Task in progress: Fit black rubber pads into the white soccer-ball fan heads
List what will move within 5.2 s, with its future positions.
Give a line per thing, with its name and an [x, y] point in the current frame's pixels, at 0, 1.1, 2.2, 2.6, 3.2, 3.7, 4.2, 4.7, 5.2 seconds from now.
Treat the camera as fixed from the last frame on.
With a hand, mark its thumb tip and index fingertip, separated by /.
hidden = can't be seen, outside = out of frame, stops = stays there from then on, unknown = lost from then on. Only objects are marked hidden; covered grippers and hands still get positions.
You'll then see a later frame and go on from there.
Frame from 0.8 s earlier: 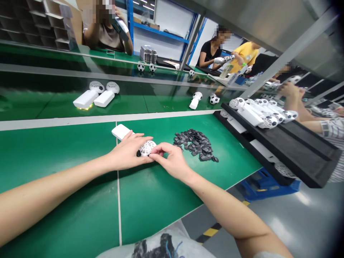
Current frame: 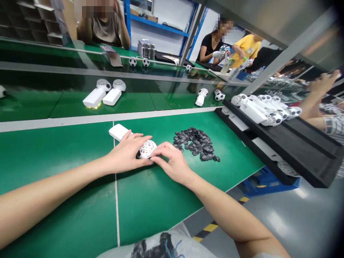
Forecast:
white soccer-ball handheld fan: [133, 141] [135, 143] [145, 145] [147, 146] [146, 145] [146, 143] [143, 123] [155, 98] [155, 98]
white soccer-ball handheld fan: [114, 93] [114, 93] [114, 93] [114, 93] [114, 93] [114, 93] [114, 93] [114, 93] [189, 88]
left hand: [154, 162]/[153, 139] [147, 167]/[149, 142] [149, 167]/[153, 146] [141, 167]/[154, 146] [143, 167]/[157, 149] [151, 164]/[157, 152] [141, 138]/[142, 129] [173, 100]/[164, 93] [173, 100]/[170, 94]
right hand: [153, 158]/[151, 158] [178, 143]/[177, 140] [185, 148]/[180, 147] [177, 145]/[173, 144] [160, 156]/[157, 155] [150, 160]/[155, 158] [177, 145]/[179, 142] [179, 151]/[180, 150] [182, 148]/[180, 151]

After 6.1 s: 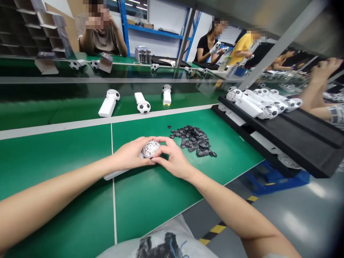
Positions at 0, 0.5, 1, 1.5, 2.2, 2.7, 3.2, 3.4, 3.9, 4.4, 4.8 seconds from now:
white soccer-ball handheld fan: [137, 158] [137, 154] [137, 148] [136, 142] [137, 141] [140, 142] [145, 143] [144, 145] [143, 142] [146, 142] [140, 151]
left hand: [156, 162]/[156, 139] [154, 159]/[156, 140] [144, 157]/[155, 140] [139, 154]/[158, 139] [157, 159]/[155, 145] [157, 162]/[152, 142] [149, 166]/[156, 149] [143, 167]/[156, 151] [154, 164]/[156, 153] [149, 165]/[155, 152] [138, 174]/[150, 160]
right hand: [154, 158]/[156, 159] [158, 144]/[161, 138] [168, 128]/[168, 127] [160, 155]/[156, 158] [154, 157]/[153, 141] [174, 146]/[174, 145] [174, 147]/[169, 146] [163, 155]/[160, 154] [151, 161]/[156, 158] [174, 140]/[174, 139] [174, 143]/[171, 143]

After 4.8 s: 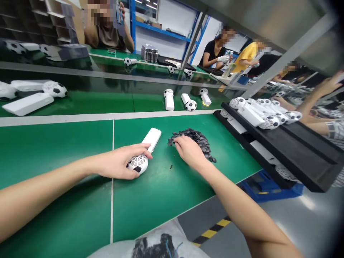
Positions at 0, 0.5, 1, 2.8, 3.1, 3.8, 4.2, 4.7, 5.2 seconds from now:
white soccer-ball handheld fan: [145, 151] [143, 156] [144, 155] [147, 97] stops
white soccer-ball handheld fan: [17, 88] [17, 88] [17, 88] hidden [114, 140] [141, 151] [139, 150] stops
left hand: [138, 173]/[151, 160] [130, 174]/[143, 158] [140, 171]/[143, 157] unknown
right hand: [175, 145]/[172, 144] [142, 165]/[140, 166] [140, 168]/[143, 171] [184, 145]/[180, 142] [184, 147]/[181, 146] [166, 157]/[164, 159] [156, 156]/[156, 152] [158, 153]/[159, 143] [180, 153]/[180, 151]

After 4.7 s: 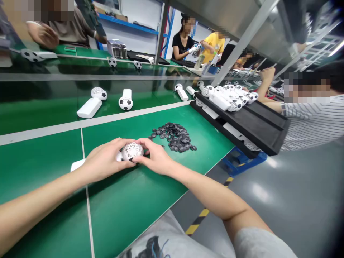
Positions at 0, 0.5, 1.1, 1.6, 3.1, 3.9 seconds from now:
white soccer-ball handheld fan: [112, 158] [109, 156] [106, 156] [105, 155] [117, 148] [117, 149]
left hand: [136, 161]/[135, 142] [118, 159]/[136, 146] [135, 172]/[133, 145] [137, 163]/[134, 148] [127, 172]/[136, 153] [128, 171]/[134, 153]
right hand: [137, 155]/[137, 144] [162, 149]/[162, 147] [138, 163]/[138, 165] [135, 162]/[138, 152] [150, 144]/[149, 142] [126, 168]/[130, 162]

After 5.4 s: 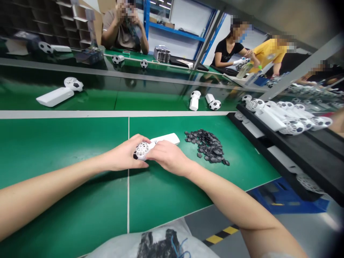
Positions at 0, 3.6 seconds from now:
white soccer-ball handheld fan: [155, 146] [193, 115]
left hand: [148, 165]/[150, 146] [85, 221]/[90, 209]
right hand: [149, 158]/[146, 160] [214, 162]/[214, 162]

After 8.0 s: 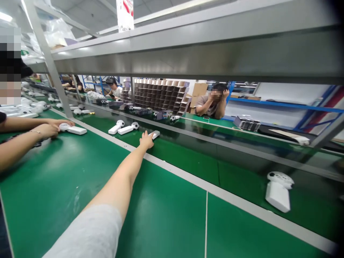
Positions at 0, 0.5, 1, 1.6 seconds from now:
white soccer-ball handheld fan: [153, 136] [167, 163] outside outside
left hand: [154, 142]/[152, 136] [170, 180]/[172, 166] outside outside

